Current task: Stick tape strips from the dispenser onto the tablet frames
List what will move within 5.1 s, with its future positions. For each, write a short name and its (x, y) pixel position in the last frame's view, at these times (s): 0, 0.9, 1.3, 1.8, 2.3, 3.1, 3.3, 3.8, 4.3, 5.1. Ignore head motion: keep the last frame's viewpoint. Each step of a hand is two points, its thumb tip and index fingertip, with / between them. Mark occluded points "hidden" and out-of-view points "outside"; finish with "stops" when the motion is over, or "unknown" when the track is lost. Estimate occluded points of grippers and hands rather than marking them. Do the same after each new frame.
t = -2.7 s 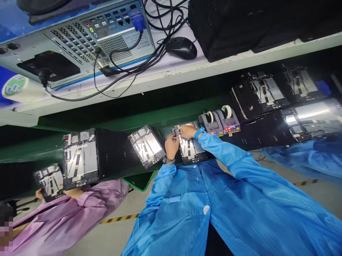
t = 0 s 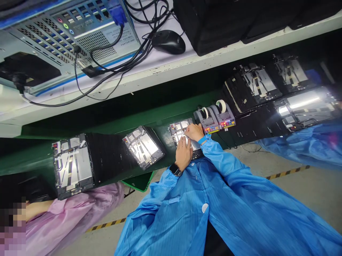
small white tape strip: hidden (226, 129) (227, 130) (225, 131) (238, 133) (187, 104) (187, 102) (188, 104) (185, 112) (184, 109)
left hand: (191, 148)/(191, 138) (175, 135)/(170, 131) (174, 135)/(169, 131) (174, 135)/(169, 131) (194, 126)/(183, 116) (190, 125)/(184, 119) stops
right hand: (185, 132)/(187, 134) (199, 128)/(203, 130) (229, 129)/(229, 133) (227, 131)/(230, 132) (229, 133)/(235, 134) (191, 123)/(189, 105) (190, 122)/(188, 105) (191, 123)/(188, 107) (194, 123)/(187, 113) (191, 126)/(184, 112)

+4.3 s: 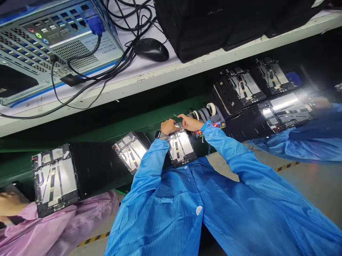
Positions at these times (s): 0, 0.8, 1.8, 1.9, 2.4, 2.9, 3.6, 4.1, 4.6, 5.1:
small white tape strip: (176, 116) (174, 113) (181, 112) (172, 120) (160, 124) (157, 125) (163, 130) (163, 136) stops
left hand: (181, 129)/(176, 123) (182, 129)/(176, 124) (170, 123)/(170, 119) (160, 127)/(161, 122) (165, 138)/(162, 135) (166, 136)/(163, 134) (166, 136)/(162, 134) (165, 137)/(160, 131) (166, 137)/(163, 131) (166, 137)/(165, 132)
right hand: (185, 127)/(178, 117) (182, 129)/(176, 116) (182, 130)/(181, 116) (178, 134)/(174, 121) (170, 134)/(162, 126) (170, 132)/(160, 127) (169, 137)/(166, 130) (172, 141)/(167, 136) (172, 139)/(167, 136) (172, 138)/(167, 136)

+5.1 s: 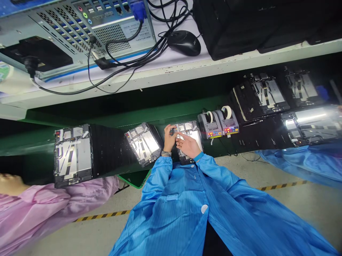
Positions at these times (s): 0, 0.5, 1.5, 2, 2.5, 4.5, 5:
black tablet frame with silver back panel: (188, 142) (188, 142) (188, 142) (143, 144) stops
left hand: (177, 133)/(176, 128) (177, 133)/(178, 129) (182, 146)/(174, 138) (134, 148)/(130, 144) (134, 151)/(133, 147) (174, 137)/(174, 135) (176, 137)/(175, 134)
right hand: (184, 135)/(178, 132) (184, 137)/(179, 136) (197, 148)/(199, 139) (150, 152)/(150, 141) unknown

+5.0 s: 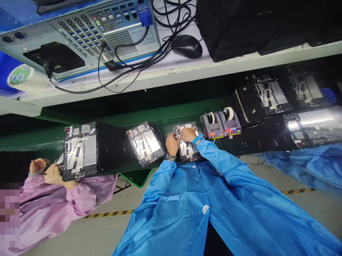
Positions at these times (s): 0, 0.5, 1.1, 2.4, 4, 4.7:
small white tape strip: hidden hidden hidden (231, 137) (239, 141) (199, 111)
right hand: (182, 136)/(183, 137) (189, 134)/(189, 136) (191, 134)/(190, 136) (186, 133)/(193, 134) (231, 139)/(237, 143) (195, 128)/(198, 113)

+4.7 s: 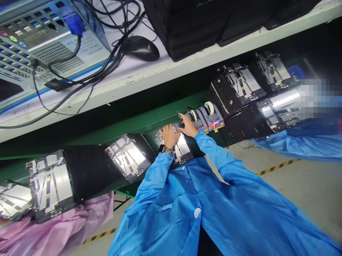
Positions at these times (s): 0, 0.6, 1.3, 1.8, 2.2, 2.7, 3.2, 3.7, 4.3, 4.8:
small white tape strip: (178, 112) (176, 111) (169, 118) (168, 118) (166, 117) (185, 112) (162, 127) (152, 129) (157, 131) (158, 139)
left hand: (179, 131)/(172, 124) (176, 130)/(173, 124) (176, 130)/(173, 125) (177, 130)/(173, 126) (178, 130)/(173, 125) (179, 130)/(174, 126) (153, 138)/(149, 132) (163, 138)/(161, 136) (163, 138)/(161, 136) (162, 139)/(156, 134)
right hand: (179, 129)/(179, 114) (179, 129)/(177, 113) (180, 131)/(170, 120) (180, 131)/(171, 120) (178, 131)/(170, 117) (183, 124)/(186, 115) (170, 139)/(166, 128) (165, 135)/(157, 127) (164, 140)/(162, 131) (167, 141)/(164, 137)

